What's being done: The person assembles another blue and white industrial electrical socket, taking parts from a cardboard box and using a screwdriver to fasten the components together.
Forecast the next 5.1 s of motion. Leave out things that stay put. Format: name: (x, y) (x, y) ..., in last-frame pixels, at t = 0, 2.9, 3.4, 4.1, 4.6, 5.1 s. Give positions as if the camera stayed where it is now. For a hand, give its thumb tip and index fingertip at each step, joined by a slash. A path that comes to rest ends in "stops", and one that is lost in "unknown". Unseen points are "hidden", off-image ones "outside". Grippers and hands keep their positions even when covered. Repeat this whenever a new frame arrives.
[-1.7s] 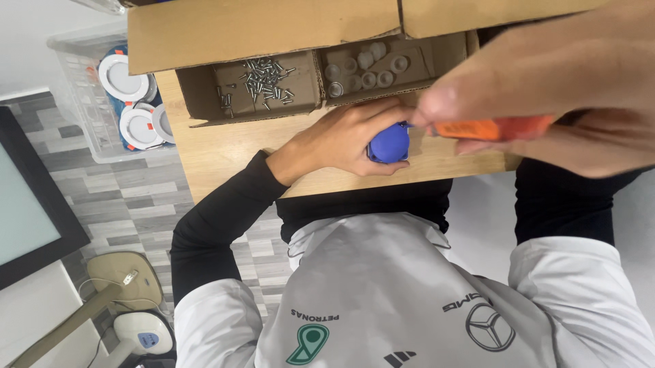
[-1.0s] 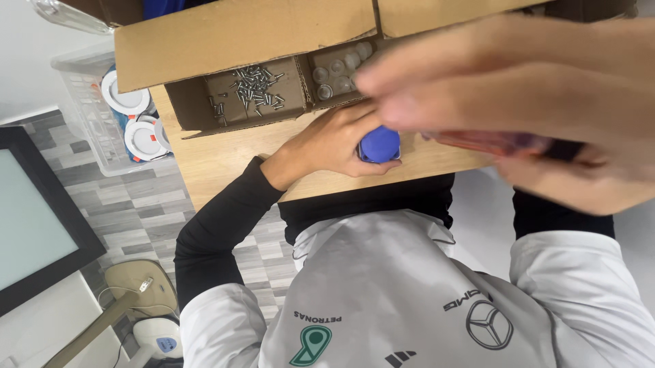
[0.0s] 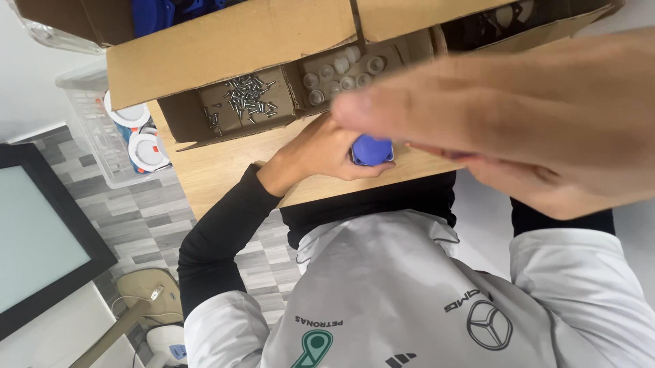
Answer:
orange-handled screwdriver: (442, 151) hidden hidden (451, 113) (443, 109) (467, 67)
left hand: (388, 169)/(393, 130) (395, 168)/(398, 122) (394, 168)/(396, 118) (394, 162)/(398, 111) (396, 162)/(397, 115) (396, 162)/(395, 115)

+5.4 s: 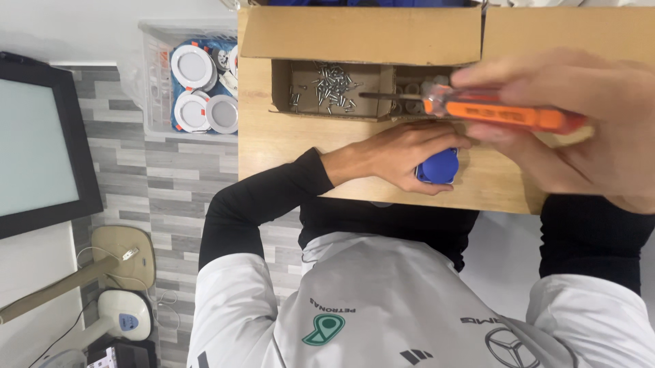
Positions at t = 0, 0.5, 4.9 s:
orange-handled screwdriver: (476, 106) (420, 82) (622, 154)
blue and white industrial socket: (438, 167) (439, 165) (463, 182)
left hand: (451, 187)/(467, 144) (452, 189)/(464, 146) (463, 198)/(519, 161)
right hand: (471, 116)/(476, 95) (422, 90)/(415, 66) outside

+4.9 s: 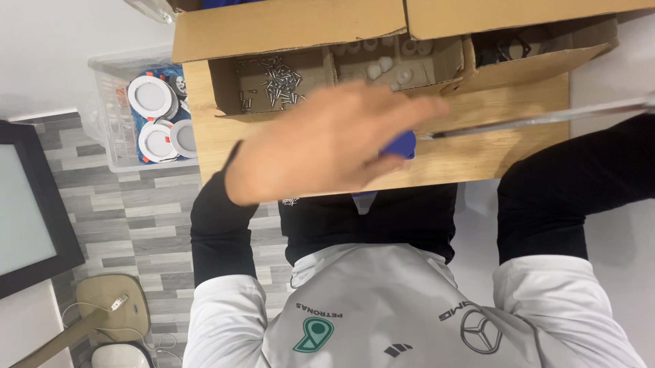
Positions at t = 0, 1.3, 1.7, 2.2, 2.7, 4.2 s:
orange-handled screwdriver: (573, 113) (494, 96) (487, 81) (523, 139) (483, 97) (482, 113)
small silver screw: (425, 137) hidden (417, 127) (418, 122) (422, 122) (417, 120)
left hand: (405, 161)/(442, 113) (392, 172)/(439, 119) (405, 179)/(427, 130) (404, 172)/(428, 129) (404, 175)/(425, 127) (410, 165)/(427, 119)
right hand: (617, 109)/(621, 129) (497, 112)/(487, 34) (455, 108)/(473, 23) (441, 101)/(437, 30) (460, 107)/(441, 43) (433, 93)/(505, 144)

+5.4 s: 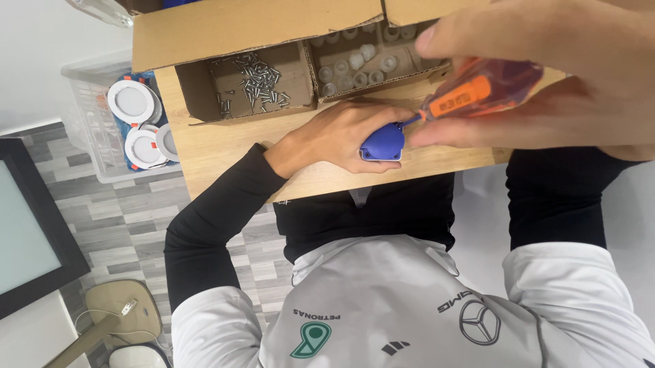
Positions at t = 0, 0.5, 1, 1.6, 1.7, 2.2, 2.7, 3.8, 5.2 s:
orange-handled screwdriver: (466, 95) (476, 121) (472, 103) (480, 118) (473, 114) (460, 100) (475, 109) (467, 109) (324, 38)
left hand: (398, 167)/(410, 118) (397, 166)/(412, 121) (397, 166)/(409, 118) (398, 164)/(414, 120) (399, 166)/(413, 119) (398, 168)/(412, 119) (399, 166)/(413, 119) (398, 168)/(412, 118) (398, 163)/(401, 129)
right hand: (420, 140)/(420, 65) (408, 135)/(415, 101) (409, 93)/(422, 103) (426, 88)/(436, 123) (431, 89)/(436, 109) (428, 103)/(425, 66) (423, 73)/(443, 118) (457, 143)/(424, 83) (307, 50)/(315, 10)

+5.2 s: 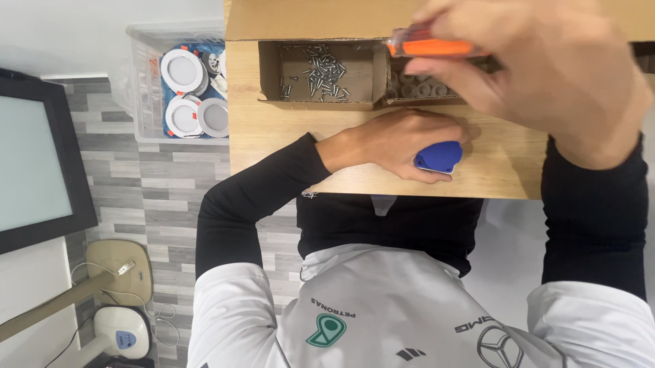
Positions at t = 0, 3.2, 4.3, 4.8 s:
orange-handled screwdriver: (425, 45) hidden (619, 145) (585, 134)
blue and white industrial socket: (439, 157) (453, 164) (445, 158) (438, 159)
small silver screw: hidden outside (482, 171) (466, 161)
left hand: (450, 178)/(461, 146) outside (400, 165)/(458, 154) (407, 178)/(434, 138)

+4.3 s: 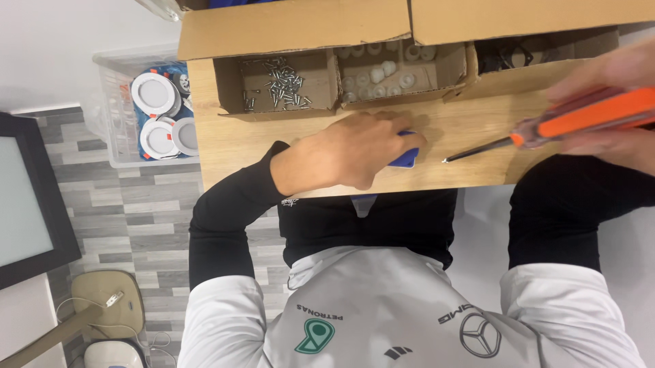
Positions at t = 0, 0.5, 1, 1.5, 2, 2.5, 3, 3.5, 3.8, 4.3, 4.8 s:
orange-handled screwdriver: (561, 123) (531, 116) (502, 109) (505, 72) (492, 118) (486, 115) (495, 128) (485, 125) (502, 137) (487, 113) (501, 126)
small silver screw: (444, 160) (430, 153) (415, 145) (415, 138) stops
left hand: (365, 162)/(418, 146) (374, 174)/(394, 133) (386, 186)/(389, 135) stops

